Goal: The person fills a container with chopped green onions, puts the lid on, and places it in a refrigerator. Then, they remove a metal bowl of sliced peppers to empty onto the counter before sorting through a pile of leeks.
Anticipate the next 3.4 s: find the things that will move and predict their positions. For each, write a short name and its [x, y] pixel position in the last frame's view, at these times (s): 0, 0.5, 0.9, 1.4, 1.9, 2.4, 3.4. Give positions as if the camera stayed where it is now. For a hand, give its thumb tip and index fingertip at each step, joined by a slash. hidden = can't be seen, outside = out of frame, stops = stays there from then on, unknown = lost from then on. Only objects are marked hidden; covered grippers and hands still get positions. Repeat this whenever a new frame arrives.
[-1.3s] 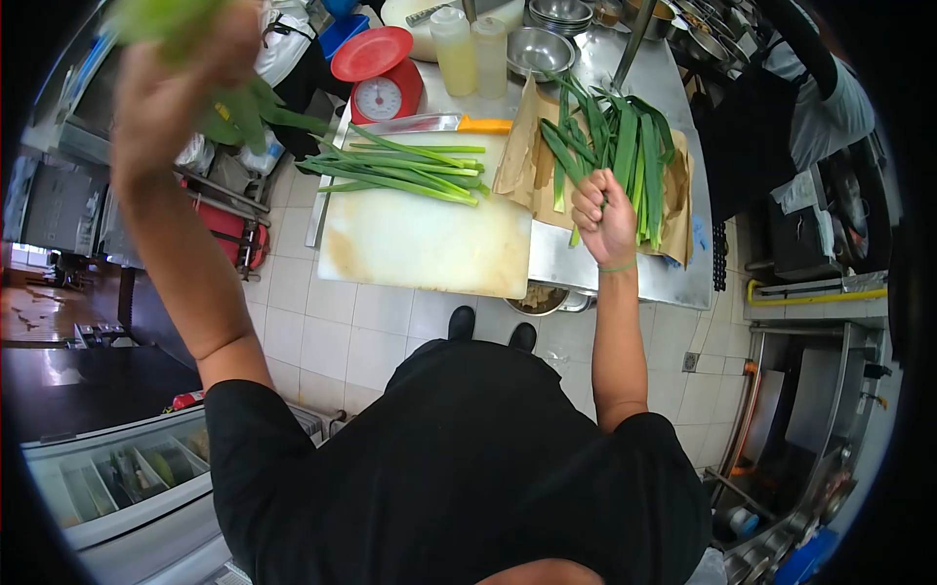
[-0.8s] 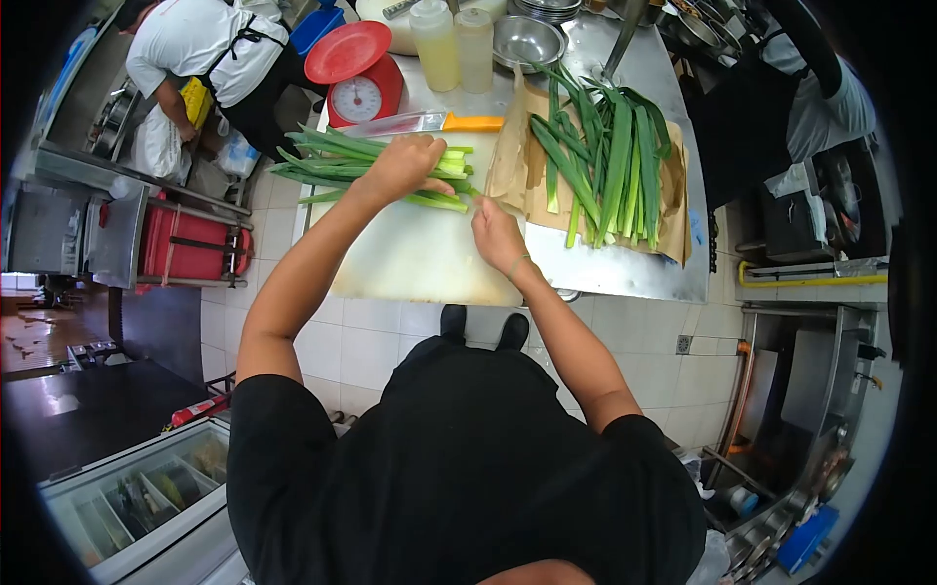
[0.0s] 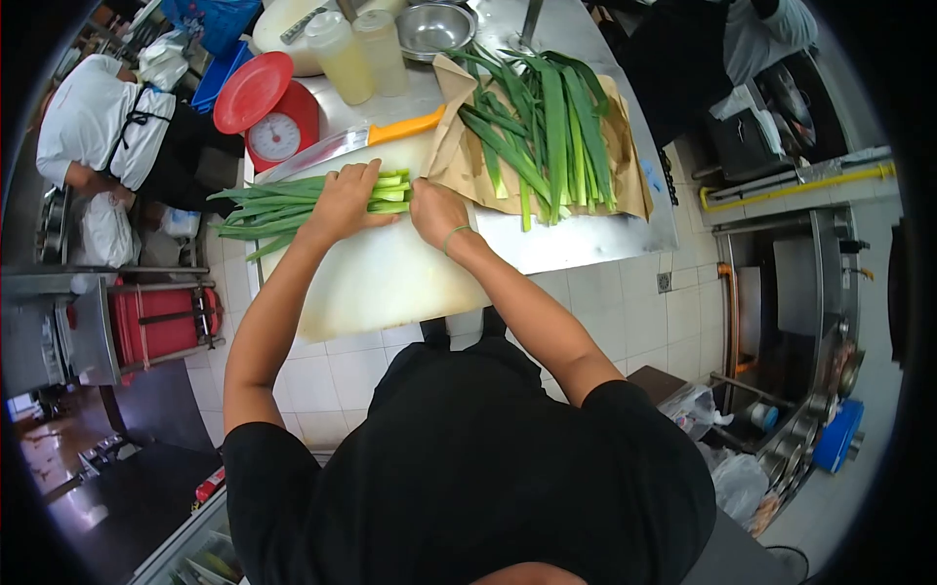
leek with long broad leaves: [555, 139] [555, 139] [555, 139] [555, 139] [566, 149] [520, 58] [303, 92]
left hand: [393, 228]/[380, 159] [451, 202]/[454, 179] [490, 191]/[501, 187] [544, 204]/[555, 198] [538, 210]/[569, 208] [513, 10]/[524, 2] [101, 42]/[120, 27]
right hand: [421, 196]/[422, 198] [560, 220]/[549, 217] [573, 204]/[566, 199] [596, 221]/[583, 218] [568, 237]/[559, 242] [617, 240]/[612, 233] [633, 189]/[613, 206]

